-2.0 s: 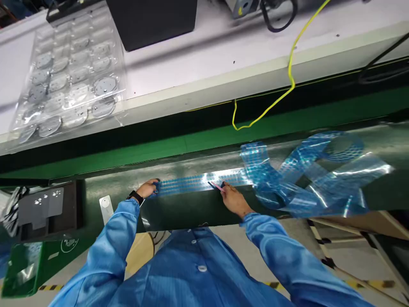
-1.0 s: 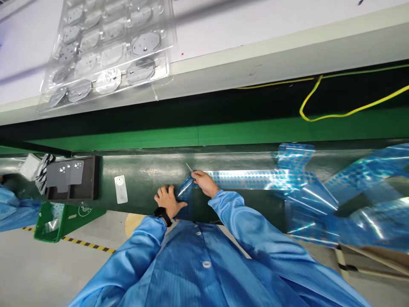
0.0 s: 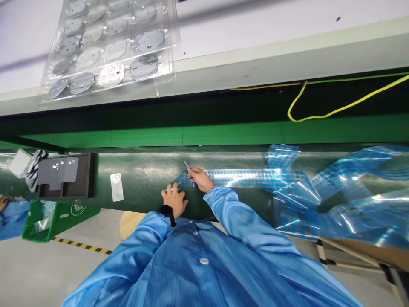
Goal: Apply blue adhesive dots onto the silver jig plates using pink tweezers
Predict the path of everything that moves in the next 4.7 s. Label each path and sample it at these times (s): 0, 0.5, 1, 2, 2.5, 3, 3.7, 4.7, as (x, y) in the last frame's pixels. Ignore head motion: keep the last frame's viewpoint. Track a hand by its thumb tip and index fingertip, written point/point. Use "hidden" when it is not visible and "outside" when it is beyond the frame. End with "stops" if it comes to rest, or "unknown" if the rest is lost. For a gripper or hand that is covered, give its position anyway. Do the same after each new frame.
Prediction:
pink tweezers: (189, 168) (198, 165) (208, 165) (163, 185) (165, 187) (164, 183) (164, 188) (160, 189)
strip of blue adhesive dots: (249, 177) (245, 169) (242, 168) (226, 168) (225, 167) (223, 160) (221, 162) (221, 165)
clear plastic liner film: hidden (151, 190) (155, 184) (157, 189) (158, 189) (160, 193) (160, 196) (160, 199)
left hand: (185, 202)/(183, 197) (142, 193)/(145, 185) (151, 183)/(147, 182) (155, 184)/(154, 187) (155, 184)/(155, 188) (153, 191)/(156, 194) (154, 192)/(156, 194) (155, 195)/(156, 194)
right hand: (185, 169)/(187, 173) (195, 168)/(196, 169) (204, 165)/(206, 166) (161, 185)/(161, 187) (161, 188)/(159, 192) (160, 182)/(160, 186) (161, 186)/(157, 187) (159, 191)/(157, 190)

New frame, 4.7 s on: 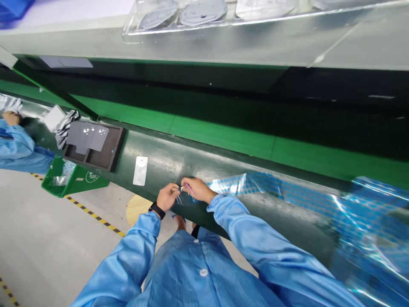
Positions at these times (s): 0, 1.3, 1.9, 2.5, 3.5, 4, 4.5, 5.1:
pink tweezers: (185, 188) (189, 179) (191, 184) (197, 186) (184, 191) (190, 183) (194, 183) (142, 202)
strip of blue adhesive dots: (281, 188) (293, 210) (291, 207) (283, 202) (275, 202) (277, 205) (275, 210) (246, 204)
clear plastic liner film: (182, 198) (189, 194) (186, 191) (184, 189) (179, 191) (179, 195) (140, 201) (7, 290)
left hand: (178, 192)/(178, 190) (181, 189)/(181, 193) (182, 184)/(183, 189) (180, 182)/(178, 187) (175, 186)/(176, 189) (172, 190)/(173, 195) (124, 194)/(122, 202) outside
right hand: (183, 188)/(181, 187) (185, 185)/(184, 183) (187, 182)/(185, 185) (194, 185)/(187, 184) (179, 191)/(180, 196) (185, 181)/(183, 186) (192, 179)/(190, 184) (139, 210)/(133, 200)

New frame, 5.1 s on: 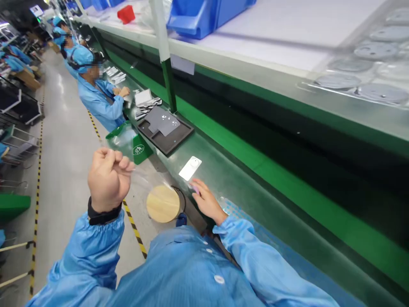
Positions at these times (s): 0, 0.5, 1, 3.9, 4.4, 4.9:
pink tweezers: (196, 189) (137, 224) hidden hidden hidden (189, 204)
clear plastic liner film: (146, 181) (117, 208) (127, 283) hidden hidden hidden
left hand: (117, 149)/(109, 154) (76, 186)/(71, 193) (134, 282)/(141, 291) (166, 164)/(163, 165) (183, 168)/(185, 166) (187, 169)/(193, 166)
right hand: (191, 193)/(187, 184) (126, 226)/(134, 230) (151, 293)/(142, 277) unknown

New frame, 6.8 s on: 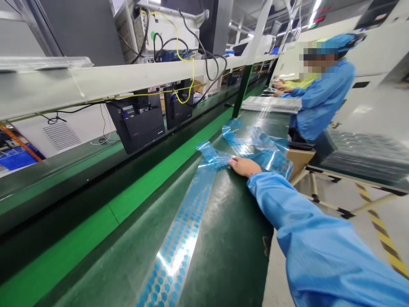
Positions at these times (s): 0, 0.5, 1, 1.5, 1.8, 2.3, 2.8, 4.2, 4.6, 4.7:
pink tweezers: (233, 159) (251, 170) (218, 225) outside (150, 284) outside hidden (66, 292) (72, 303) (69, 305)
strip of blue adhesive dots: (195, 200) (193, 201) (187, 216) (189, 214) (188, 206) (190, 203) stops
right hand: (228, 162)/(229, 164) (248, 169)/(252, 173) (213, 235)/(207, 228) outside (139, 299)/(148, 269) unknown

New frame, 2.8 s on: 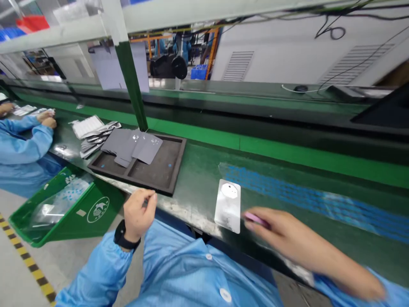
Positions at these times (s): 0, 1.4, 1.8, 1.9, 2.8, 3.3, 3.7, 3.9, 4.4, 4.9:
pink tweezers: (256, 219) (292, 158) (266, 165) (264, 164) (261, 166) (282, 161) (263, 191) stops
silver jig plate: (228, 206) (228, 206) (228, 206) (228, 206) (228, 206) (228, 206) (231, 212) stops
left hand: (153, 194)/(155, 194) (223, 175)/(224, 166) (225, 183)/(230, 177) (227, 185)/(232, 179) (234, 189)/(239, 182) (231, 180)/(232, 172) (228, 217)/(227, 202) (232, 218)/(230, 202) (232, 219)/(233, 205) (233, 219)/(232, 205)
right hand: (244, 223)/(251, 234) (290, 147)/(274, 157) (251, 164)/(253, 166) (252, 166)/(254, 168) (246, 167)/(249, 171) (268, 157)/(267, 167) (249, 185)/(250, 196) stops

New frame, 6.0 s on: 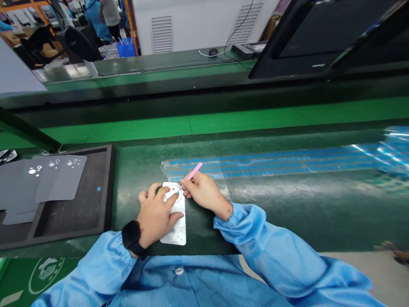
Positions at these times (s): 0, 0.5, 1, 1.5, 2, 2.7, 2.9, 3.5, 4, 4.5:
pink tweezers: (191, 175) (181, 196) (179, 203) (177, 204) (173, 199) (169, 142) (176, 91) (207, 140) (203, 152) (183, 155)
silver jig plate: (174, 213) (174, 213) (172, 216) (171, 218) (170, 218) (156, 180) (155, 126) (160, 104) stops
silver jig plate: (67, 177) (67, 177) (67, 177) (67, 177) (67, 177) (67, 177) (67, 177) (75, 181) (86, 185) (162, 215)
left hand: (179, 213)/(178, 196) (180, 214)/(175, 196) (181, 212)/(172, 194) (176, 225)/(169, 208) (176, 224)/(170, 208) (152, 213)/(147, 203) (82, 195)/(77, 189) unknown
right hand: (181, 181)/(182, 184) (186, 196)/(181, 197) (184, 203)/(176, 197) (183, 202)/(176, 197) (179, 199)/(178, 198) (165, 153)/(165, 150) (166, 113)/(170, 108) (196, 152)/(197, 154) (193, 150)/(190, 160) (174, 161)/(174, 165)

